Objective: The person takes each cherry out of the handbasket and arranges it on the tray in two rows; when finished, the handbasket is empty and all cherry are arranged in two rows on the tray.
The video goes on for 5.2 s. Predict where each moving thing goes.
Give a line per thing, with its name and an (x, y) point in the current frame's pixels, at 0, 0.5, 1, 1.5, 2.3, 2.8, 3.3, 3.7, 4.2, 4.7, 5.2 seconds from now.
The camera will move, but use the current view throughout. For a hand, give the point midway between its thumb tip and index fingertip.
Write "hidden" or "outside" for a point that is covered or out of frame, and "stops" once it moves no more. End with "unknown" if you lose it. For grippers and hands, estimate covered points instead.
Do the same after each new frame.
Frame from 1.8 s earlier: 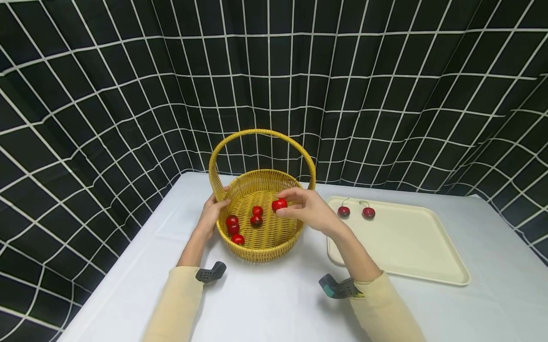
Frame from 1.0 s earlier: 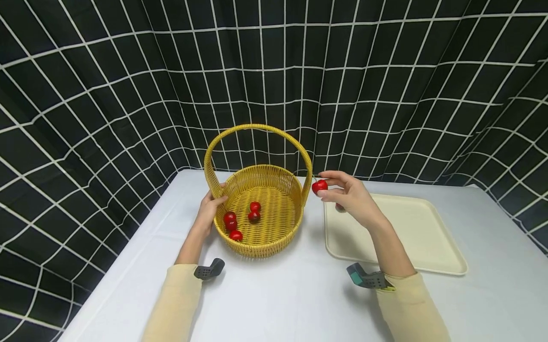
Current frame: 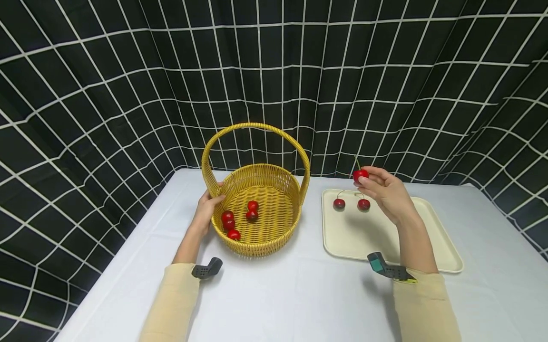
red cherry: (360, 176) (377, 183) (383, 196) (386, 204) stops
right hand: (366, 174) (384, 180) (390, 193) (391, 202) (392, 203) (395, 203) (395, 203) (397, 202) (412, 196) (426, 178) (425, 162)

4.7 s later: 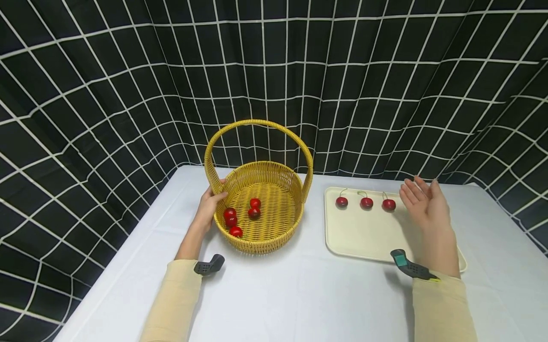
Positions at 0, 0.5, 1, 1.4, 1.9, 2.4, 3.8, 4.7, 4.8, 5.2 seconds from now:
right hand: (431, 177) (430, 161) (421, 153) (401, 153) (354, 163) (309, 182) (249, 208) (239, 225) (240, 226) (238, 232)

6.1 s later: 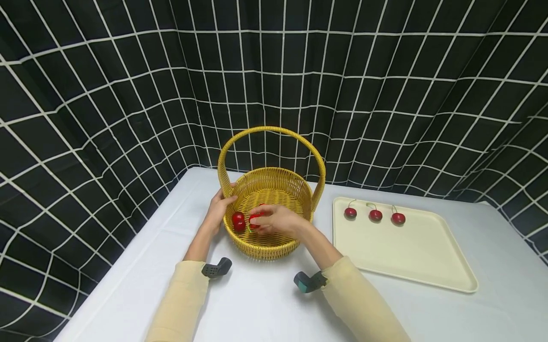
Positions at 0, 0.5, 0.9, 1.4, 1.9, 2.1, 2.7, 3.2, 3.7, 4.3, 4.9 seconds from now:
red cherry: (255, 220) (265, 205) (274, 205) (292, 206) (310, 204) (318, 200) (360, 184) (387, 183) (408, 189) (424, 208) (425, 221)
right hand: (256, 219) (268, 205) (277, 206) (296, 206) (312, 205) (321, 199) (367, 181) (396, 178) (420, 184) (432, 202) (433, 218)

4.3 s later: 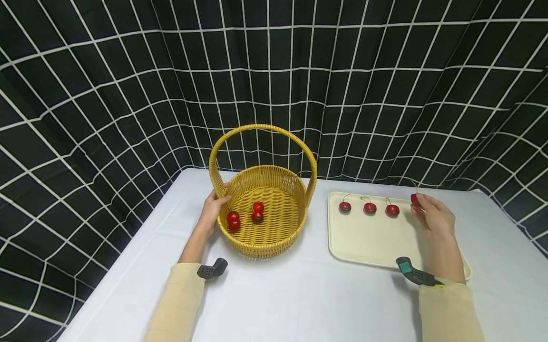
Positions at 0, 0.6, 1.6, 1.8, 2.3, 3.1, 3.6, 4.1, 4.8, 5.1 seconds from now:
red cherry: (417, 199) (418, 212) stops
right hand: (424, 193) (426, 209) (427, 210) (428, 210) (431, 210) (439, 211) (448, 198) (450, 175) (437, 162) (418, 160)

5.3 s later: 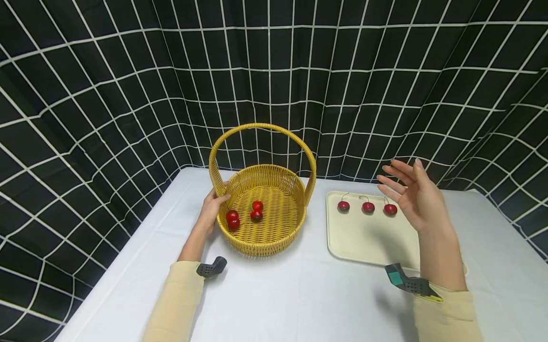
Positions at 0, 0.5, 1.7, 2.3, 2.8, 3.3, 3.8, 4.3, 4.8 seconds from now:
right hand: (408, 162) (389, 162) (341, 175) (307, 183) (289, 183) (273, 189) (264, 193) (260, 195) (258, 202)

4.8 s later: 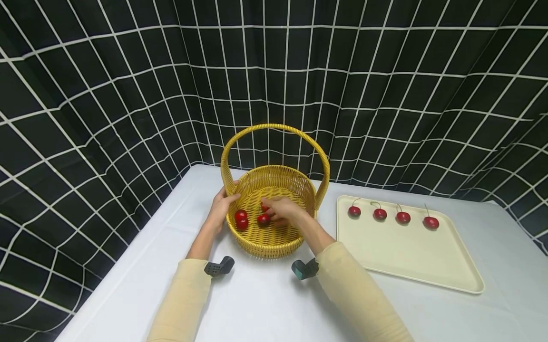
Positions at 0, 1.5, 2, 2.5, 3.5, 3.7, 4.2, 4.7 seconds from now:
red cherry: (264, 219) (259, 214) (265, 215) (274, 219) (308, 222) (313, 220) (336, 208) (349, 205)
right hand: (268, 203) (261, 209) (268, 211) (277, 214) (313, 219) (316, 217) (340, 204) (354, 203)

